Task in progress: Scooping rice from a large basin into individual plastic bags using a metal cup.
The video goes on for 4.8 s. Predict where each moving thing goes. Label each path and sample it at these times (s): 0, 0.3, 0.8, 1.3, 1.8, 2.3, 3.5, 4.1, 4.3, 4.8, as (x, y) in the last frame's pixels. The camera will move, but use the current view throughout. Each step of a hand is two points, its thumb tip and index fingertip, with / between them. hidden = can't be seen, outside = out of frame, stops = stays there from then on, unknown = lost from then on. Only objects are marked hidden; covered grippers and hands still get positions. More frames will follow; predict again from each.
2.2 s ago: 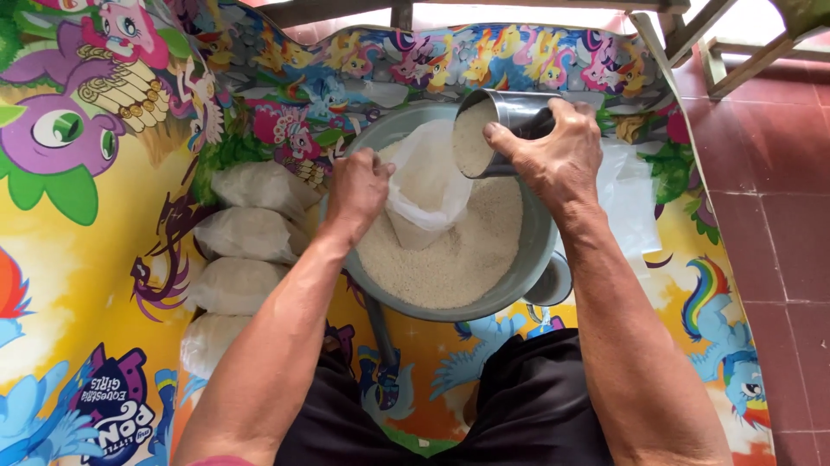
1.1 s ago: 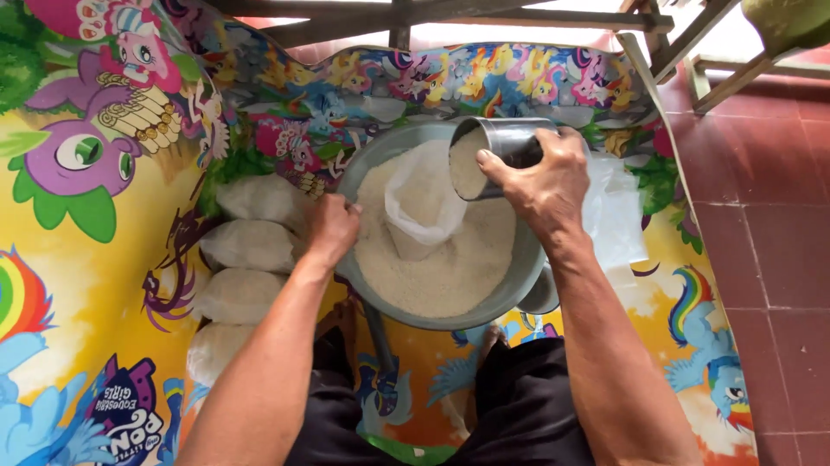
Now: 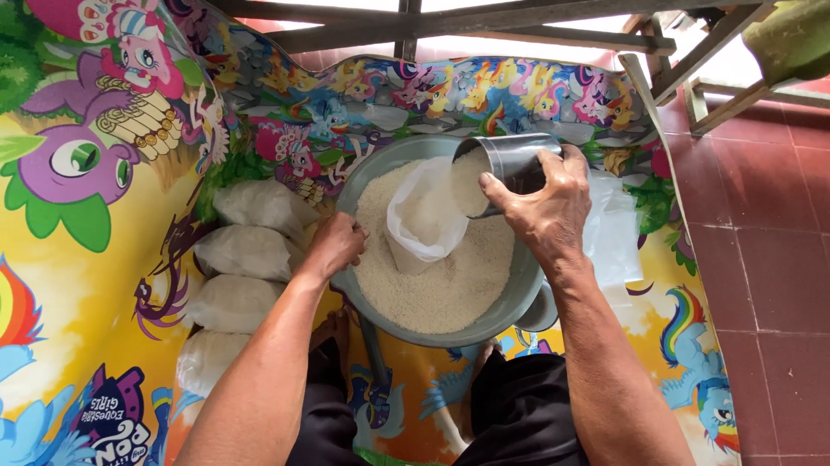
dark metal cup: (507, 172) (518, 166) (517, 167) (519, 168) (519, 165) (515, 167) (524, 158) (522, 152) (517, 150) (515, 149)
left hand: (360, 233)/(363, 243) (356, 236)/(355, 248) (354, 235)/(355, 251) (347, 234)/(347, 251) (342, 246)/(337, 257) (350, 246)/(340, 254) (356, 247)/(348, 259) (353, 246)/(344, 258) stops
right hand: (475, 180)/(530, 154) (488, 177)/(547, 149) (489, 174)/(547, 146) (486, 176)/(547, 146) (487, 176)/(548, 145) (481, 180)/(540, 149) (489, 170)/(548, 141) (482, 168)/(543, 136) (478, 168)/(540, 135) (473, 164)/(535, 133)

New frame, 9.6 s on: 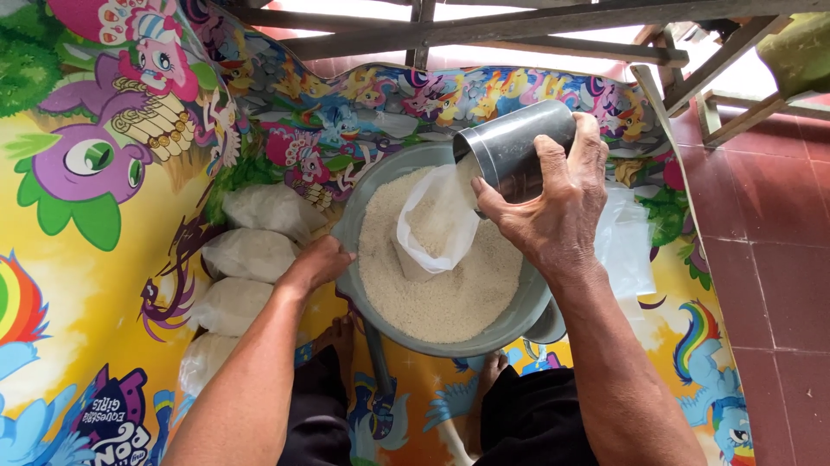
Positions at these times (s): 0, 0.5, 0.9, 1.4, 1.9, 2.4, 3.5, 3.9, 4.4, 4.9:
dark metal cup: (514, 153) (509, 150) (514, 147) (513, 147) (522, 141) (521, 141) (516, 135) (510, 137) (518, 134) (511, 130)
left hand: (354, 254)/(342, 260) (347, 257)/(338, 264) (362, 268)/(351, 276) (423, 271)/(422, 284) (422, 253)/(420, 271) (407, 236)/(408, 265) (401, 227)/(405, 226) (394, 226)/(392, 239) (378, 208)/(383, 235) (349, 258)/(338, 267)
right hand: (470, 177)/(531, 141) (475, 184)/(525, 139) (479, 180)/(528, 135) (477, 181)/(526, 135) (484, 173)/(538, 127) (481, 171)/(534, 129) (473, 167)/(529, 121) (471, 171)/(524, 123) (474, 164)/(529, 121) (472, 164)/(522, 117)

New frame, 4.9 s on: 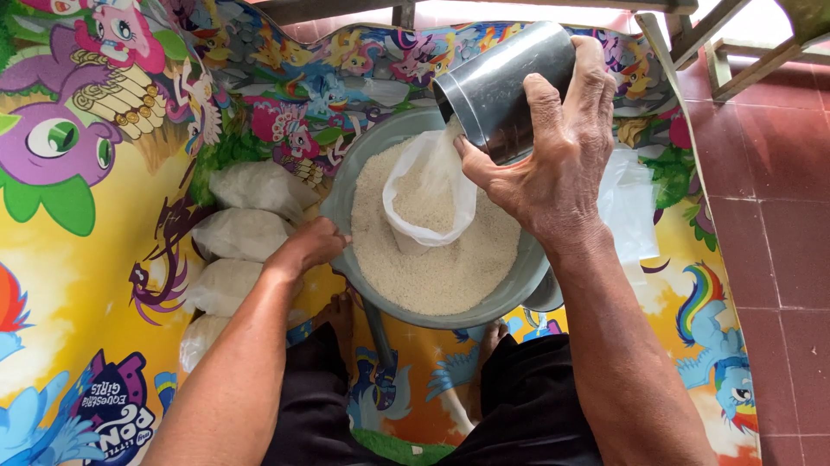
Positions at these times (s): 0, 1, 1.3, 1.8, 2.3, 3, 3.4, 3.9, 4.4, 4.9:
dark metal cup: (506, 93) (519, 86) (516, 85) (503, 87) (506, 83) (508, 85) (497, 82) (498, 80) (484, 92) (507, 72)
left hand: (345, 241)/(334, 250) (320, 234)/(318, 249) (320, 234)/(313, 250) (320, 235)/(312, 251) (321, 235)/(315, 250) (320, 234)/(317, 247) (321, 234)/(313, 250) (323, 233)/(316, 250) stops
right hand: (465, 134)/(517, 78) (468, 122)/(527, 67) (467, 122)/(523, 70) (457, 126)/(512, 73) (453, 124)/(508, 70) (458, 124)/(517, 70) (464, 136)/(511, 73) (459, 126)/(508, 69) (463, 146)/(496, 85) (460, 121)/(521, 60)

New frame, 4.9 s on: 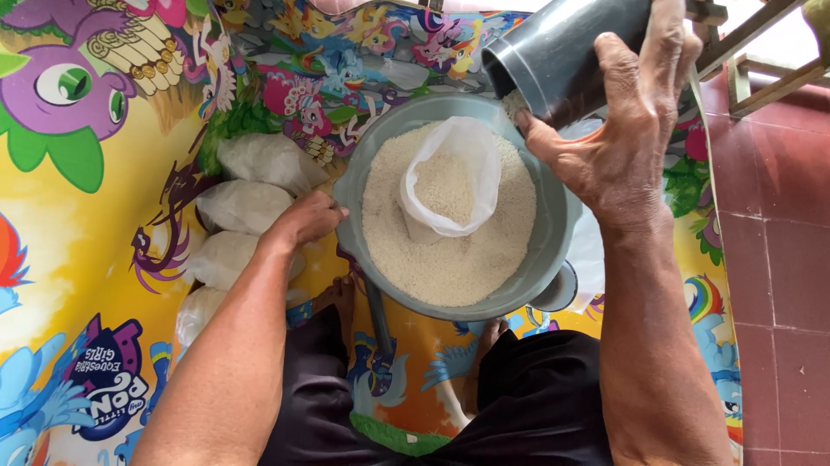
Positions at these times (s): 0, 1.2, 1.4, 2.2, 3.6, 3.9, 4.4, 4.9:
dark metal cup: (568, 58) (556, 54) (555, 58) (607, 103) (468, 239) stops
clear plastic bag of rice: (449, 179) (449, 179) (449, 179) (449, 179) (444, 145) (444, 144) (432, 150) (480, 124)
left hand: (343, 213)/(332, 226) (342, 213)/(332, 223) (342, 211)/(332, 221) (414, 154)/(390, 197) (428, 144)/(409, 158) (418, 158)/(414, 160) (416, 174)/(414, 181) (419, 100)/(424, 110)
right hand: (507, 106)/(583, 48) (510, 104)/(586, 37) (513, 114)/(585, 39) (611, 95)/(635, 100) (479, 249)/(475, 252) (485, 236)/(496, 228) (444, 122)/(454, 120) (560, 96)/(554, 109)

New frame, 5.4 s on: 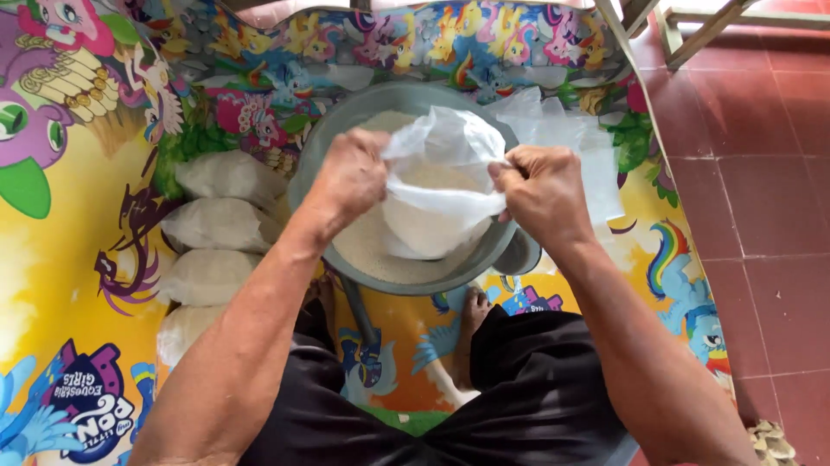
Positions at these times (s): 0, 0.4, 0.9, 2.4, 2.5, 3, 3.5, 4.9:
clear plastic bag of rice: (441, 185) (445, 184) (450, 188) (431, 173) (428, 180) (419, 213) (434, 224) (429, 229)
left hand: (389, 153)/(403, 161) (401, 167)/(405, 180) (391, 136)/(397, 126) (395, 195)/(384, 176) (391, 192)/(383, 176) (373, 210)/(359, 180) (403, 237)/(416, 208) (391, 296)/(404, 291)
right hand: (496, 162)/(496, 192) (484, 163)/(490, 163) (550, 107)/(560, 90) (463, 201)/(469, 174) (454, 195)/(462, 152) (480, 193)/(479, 177) (490, 211)/(479, 202) (468, 265)/(483, 247)

